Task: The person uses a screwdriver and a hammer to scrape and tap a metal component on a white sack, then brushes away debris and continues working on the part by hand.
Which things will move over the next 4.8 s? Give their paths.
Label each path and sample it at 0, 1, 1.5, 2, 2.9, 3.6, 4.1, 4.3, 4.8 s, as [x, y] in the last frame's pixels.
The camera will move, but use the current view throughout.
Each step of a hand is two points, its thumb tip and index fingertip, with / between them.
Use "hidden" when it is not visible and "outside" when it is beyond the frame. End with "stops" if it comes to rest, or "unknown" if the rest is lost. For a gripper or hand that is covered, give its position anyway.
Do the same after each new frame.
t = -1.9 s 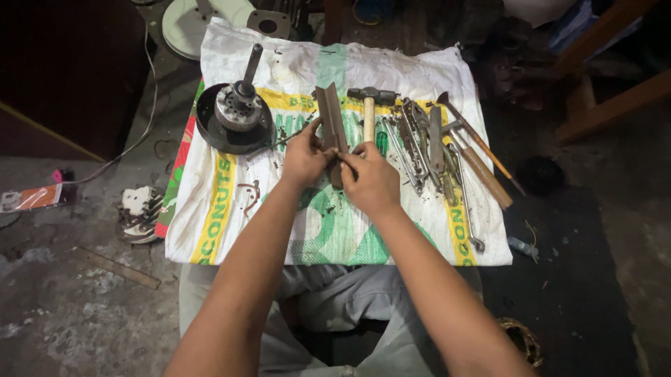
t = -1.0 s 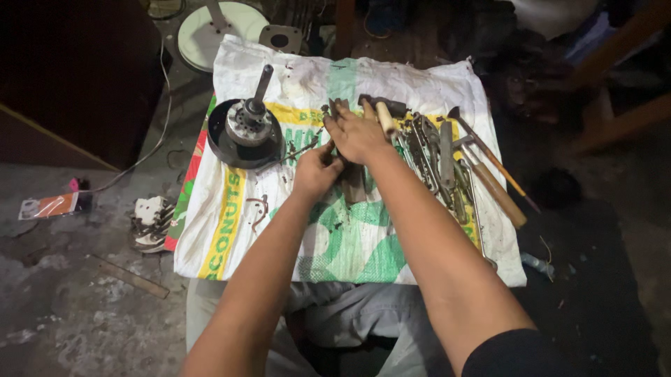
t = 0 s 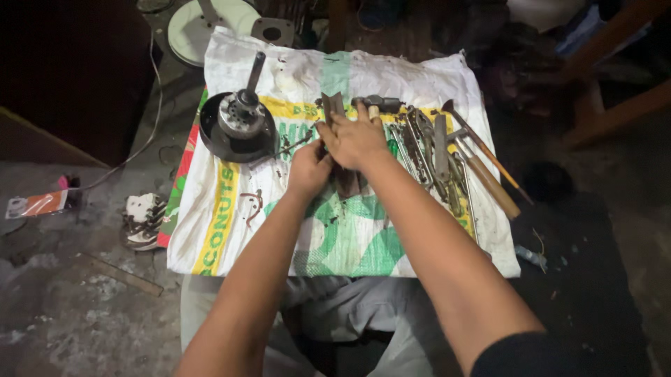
rusty angle iron bar: [342, 147] [342, 141] [340, 140] [340, 144] [338, 146] [327, 112] [322, 124] [331, 143] [333, 170]
left hand: [332, 156]/[332, 144] [334, 149]/[330, 126] [330, 150]/[328, 128] [334, 151]/[327, 126] [333, 157]/[327, 144] [331, 121]/[328, 98] [324, 117]/[330, 120] [341, 140]/[341, 126] [327, 166]/[336, 148]
right hand: [320, 128]/[329, 122] [326, 170]/[338, 142] [318, 108]/[327, 100] [344, 216]/[344, 191] [432, 150]/[427, 150] [430, 154]/[426, 154] [431, 154]/[427, 153] [428, 155]/[425, 155] [402, 160]/[412, 159]

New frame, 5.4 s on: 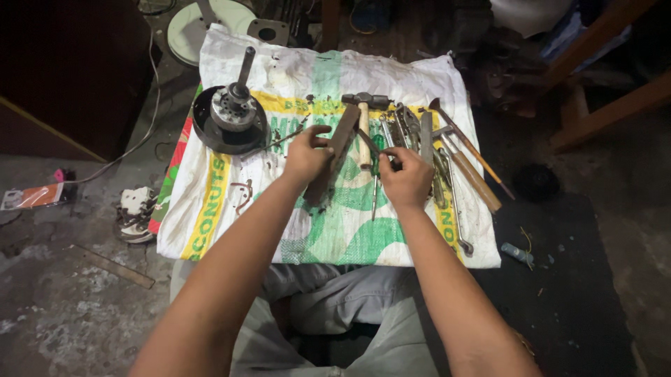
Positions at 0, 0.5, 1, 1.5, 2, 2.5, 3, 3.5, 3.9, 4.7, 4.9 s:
dark folded sandpaper strip: [375, 149] [373, 145] [371, 152] [368, 155] [371, 155] [409, 146] [406, 139] [408, 148] [406, 154] [345, 165] [339, 164]
left hand: [331, 151]/[330, 127] [335, 168]/[326, 130] [333, 169]/[327, 133] [325, 169]/[327, 135] [326, 168]/[329, 135] [325, 169]/[328, 137] [325, 168]/[328, 137] [330, 170]/[327, 136] [335, 180]/[325, 135] [319, 161]/[326, 145] [322, 157]/[327, 147]
right hand: [383, 157]/[386, 151] [378, 156]/[381, 147] [376, 160]/[380, 154] [373, 162]/[377, 155] [379, 160]/[383, 154] [404, 153]/[412, 144] [398, 153]/[407, 146] [399, 155]/[408, 153] [403, 157]/[402, 146] [345, 168]/[346, 161] [338, 167]/[340, 160]

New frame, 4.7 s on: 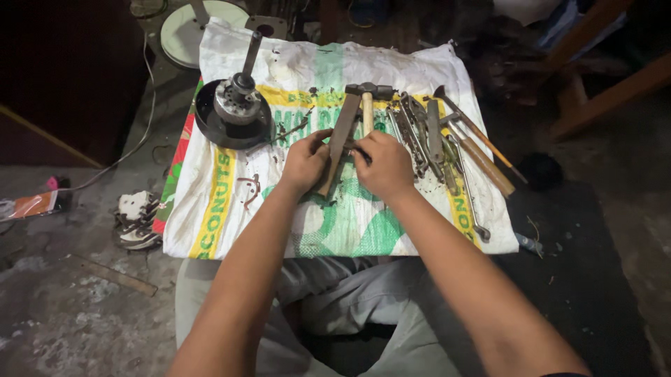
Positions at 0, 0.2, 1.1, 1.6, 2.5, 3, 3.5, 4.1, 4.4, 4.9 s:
dark folded sandpaper strip: [356, 150] [351, 148] [342, 161] [345, 174] [350, 143] [354, 139] [347, 142] [350, 146] [351, 144] [347, 148]
right hand: [357, 152]/[358, 146] [351, 151]/[352, 144] [335, 165]/[337, 160] [342, 173]/[343, 169] [345, 147]/[349, 145] [347, 140]/[350, 136] [343, 145]/[348, 142] [346, 152]/[349, 148] [346, 150]/[346, 146] [339, 152]/[342, 149]

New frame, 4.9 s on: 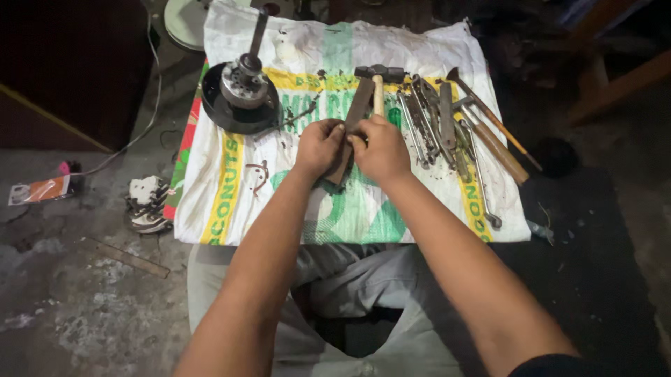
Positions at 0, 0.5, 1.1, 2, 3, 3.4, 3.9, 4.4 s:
dark folded sandpaper strip: [356, 135] [354, 130] [350, 141] [354, 132] [355, 156] [351, 141] [364, 143] [363, 147]
right hand: [348, 139]/[351, 136] [349, 137]/[355, 132] [344, 146]/[349, 143] [349, 137]/[354, 134] [340, 155]/[343, 147] [356, 144]/[354, 136] stops

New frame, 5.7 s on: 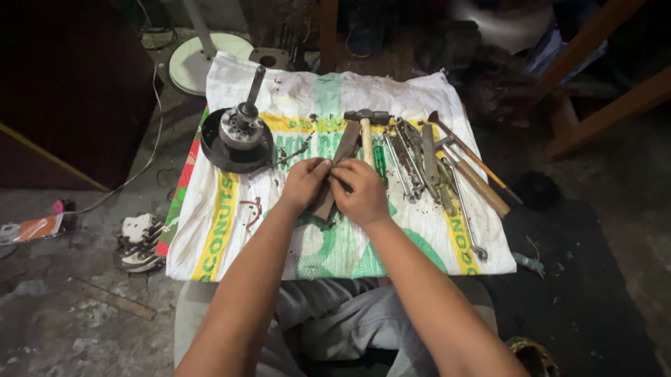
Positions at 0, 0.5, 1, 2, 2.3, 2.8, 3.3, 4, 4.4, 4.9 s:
dark folded sandpaper strip: [342, 182] [347, 166] [343, 177] [347, 175] [350, 171] [350, 169] [355, 168] [352, 177] [352, 177] [362, 165]
left hand: [329, 164]/[334, 168] [334, 179]/[336, 161] [325, 169]/[333, 162] [329, 174]/[335, 165] [329, 172]/[331, 163] [331, 170]/[332, 164] [337, 181]/[333, 164] [328, 176]/[328, 162] stops
right hand: [334, 178]/[333, 169] [343, 165]/[342, 153] [336, 178]/[337, 172] [344, 176]/[344, 166] [347, 174]/[345, 162] [355, 170]/[348, 161] [351, 170]/[350, 160] [352, 180]/[348, 168] [351, 181]/[347, 169] [357, 166]/[356, 160]

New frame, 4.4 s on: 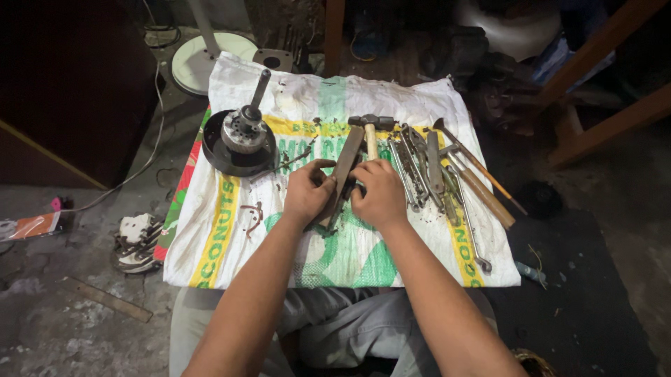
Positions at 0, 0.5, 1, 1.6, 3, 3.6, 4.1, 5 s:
dark folded sandpaper strip: [358, 184] [368, 172] [351, 170] [359, 156] [336, 176] [350, 158] [359, 147] [339, 177]
left hand: [332, 179]/[333, 165] [332, 178]/[332, 164] [347, 196]/[334, 165] stops
right hand: [356, 189]/[353, 176] [363, 173]/[362, 166] [354, 176]/[349, 166] [366, 178]/[347, 153] [340, 172]/[344, 166] [347, 158]/[345, 152] [356, 148]/[355, 140] [345, 176]/[341, 171]

